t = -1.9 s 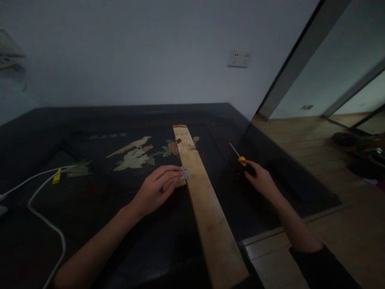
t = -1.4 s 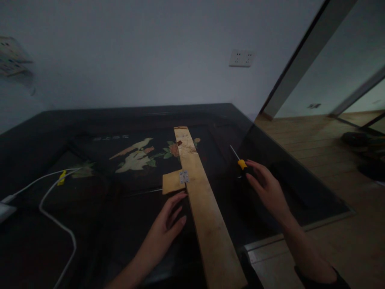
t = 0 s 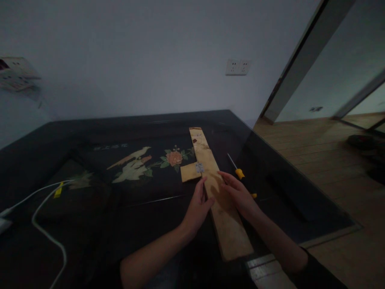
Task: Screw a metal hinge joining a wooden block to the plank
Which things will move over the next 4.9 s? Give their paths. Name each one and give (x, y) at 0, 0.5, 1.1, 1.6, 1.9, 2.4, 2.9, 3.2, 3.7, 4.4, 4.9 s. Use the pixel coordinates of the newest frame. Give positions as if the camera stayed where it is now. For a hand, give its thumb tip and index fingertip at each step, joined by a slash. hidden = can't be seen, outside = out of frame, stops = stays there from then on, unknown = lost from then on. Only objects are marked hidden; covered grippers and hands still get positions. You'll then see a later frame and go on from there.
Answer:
long wooden plank: (215, 185) (218, 179) (217, 177) (218, 178) (218, 178) (218, 177) (217, 174) stops
left hand: (216, 199)/(209, 178) (220, 195)/(214, 174) (221, 195)/(216, 174) (221, 195)/(217, 176) (221, 196)/(217, 176) (219, 196)/(217, 178) (219, 196)/(218, 177) (217, 197)/(216, 179) (182, 208)/(187, 202) (182, 238)/(188, 239) (181, 237)/(187, 239)
right hand: (221, 185)/(218, 173) (222, 180)/(220, 169) (220, 179)/(219, 167) (221, 178)/(219, 167) (222, 178)/(219, 167) (240, 179)/(238, 168) (241, 186)/(236, 173) (240, 182)/(238, 170) (164, 220)/(161, 196) (160, 238)/(155, 211) (162, 236)/(155, 211)

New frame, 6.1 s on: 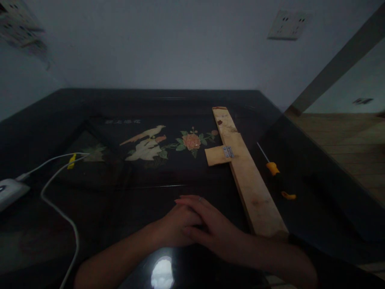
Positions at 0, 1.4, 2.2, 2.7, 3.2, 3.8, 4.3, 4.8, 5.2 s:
long wooden plank: (243, 165) (243, 165) (243, 165) (243, 165) (243, 165) (243, 165) (244, 170) (244, 171) (229, 179)
small wooden block: (217, 156) (217, 156) (217, 156) (217, 156) (217, 156) (217, 156) (217, 155) (218, 157) (203, 160)
metal hinge: (228, 152) (228, 152) (228, 152) (228, 152) (228, 152) (228, 152) (229, 152) (231, 154) (217, 159)
left hand: (203, 232)/(209, 235) (204, 234)/(212, 236) (204, 234)/(212, 235) (203, 233)/(213, 233) (203, 234)/(214, 234) (212, 230)/(210, 235) (229, 202)/(234, 194) (251, 195)/(250, 177) (233, 205)/(235, 185)
right hand: (185, 235)/(176, 203) (184, 234)/(176, 203) (185, 234)/(175, 203) (185, 234)/(175, 204) (185, 235)/(175, 205) (219, 228)/(209, 194) (248, 165)/(249, 150) (251, 165)/(248, 155) (240, 173)/(235, 162)

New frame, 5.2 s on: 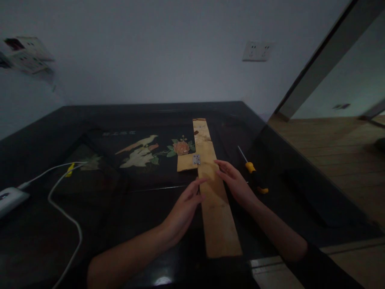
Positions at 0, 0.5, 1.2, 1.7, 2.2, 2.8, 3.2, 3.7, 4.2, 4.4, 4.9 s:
long wooden plank: (211, 178) (200, 193) (197, 192) stops
small wooden block: (186, 162) (173, 174) (176, 176) (174, 177) stops
metal hinge: (197, 160) (185, 171) (182, 174) stops
left hand: (206, 196)/(209, 179) (196, 223)/(198, 204) (171, 170)/(175, 160) (178, 188)/(178, 165) (178, 188)/(179, 167) (177, 187)/(179, 168) (176, 185)/(179, 168) stops
right hand: (216, 171)/(214, 162) (206, 189)/(202, 176) (186, 175)/(183, 165) (182, 180)/(180, 168) (181, 180)/(180, 168) (180, 181)/(182, 168) (180, 181)/(182, 169) (185, 182)/(181, 170) stops

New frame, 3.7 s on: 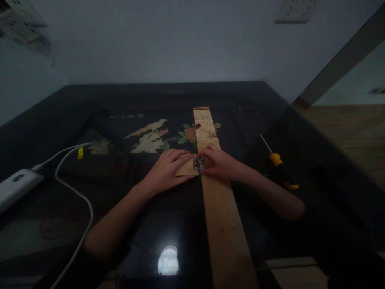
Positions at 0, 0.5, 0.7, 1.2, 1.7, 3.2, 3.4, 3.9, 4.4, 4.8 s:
small wooden block: (187, 166) (187, 166) (187, 165) (187, 165) (186, 165) (186, 164) (186, 164) (185, 164) (182, 159) (151, 145)
left hand: (191, 176)/(196, 157) (192, 175)/(196, 156) (192, 174)/(196, 156) (192, 174)/(196, 157) (192, 173)/(195, 155) (192, 170)/(193, 149) (192, 170)/(192, 150) (191, 170)/(191, 150) (187, 166)/(186, 148) (157, 148)/(150, 136)
right hand: (201, 172)/(197, 159) (202, 171)/(199, 158) (203, 171)/(199, 159) (201, 171)/(200, 159) (203, 169)/(197, 156) (193, 160)/(197, 154) stops

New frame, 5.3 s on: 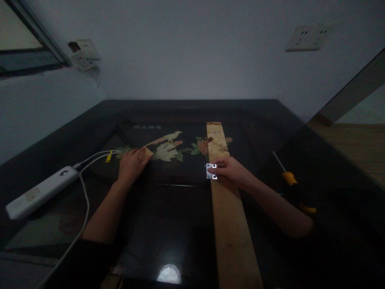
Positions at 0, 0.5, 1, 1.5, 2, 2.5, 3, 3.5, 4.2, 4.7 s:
metal hinge: (211, 171) (211, 171) (211, 171) (225, 187) (231, 203) (229, 201) (228, 200) (227, 200) stops
left hand: (150, 156)/(145, 149) (153, 162)/(152, 153) (149, 159)/(149, 149) (213, 183)/(216, 188) (229, 199)/(226, 207) (226, 198)/(223, 206) stops
right hand: (206, 172)/(209, 168) (206, 172)/(208, 169) (206, 173)/(208, 169) (221, 186)/(221, 183) (228, 200)/(227, 197) (227, 200)/(225, 190) (228, 200)/(225, 190) (226, 197)/(225, 191) (230, 191)/(226, 189) (229, 196)/(230, 195)

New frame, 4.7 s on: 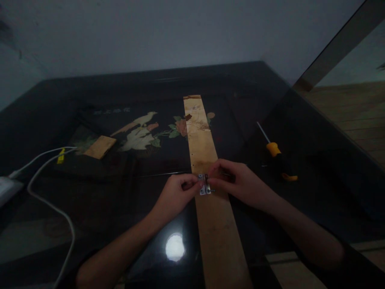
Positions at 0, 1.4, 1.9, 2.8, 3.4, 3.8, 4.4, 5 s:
small metal screws: hidden hidden hidden (225, 177) (223, 165) (227, 183) (210, 194) hidden
right hand: (208, 182)/(210, 180) (209, 181)/(209, 184) (209, 173)/(202, 171) (207, 175)/(203, 175) (215, 166)/(212, 162) (214, 167)/(206, 175) (206, 198)/(202, 201) (209, 174)/(214, 183)

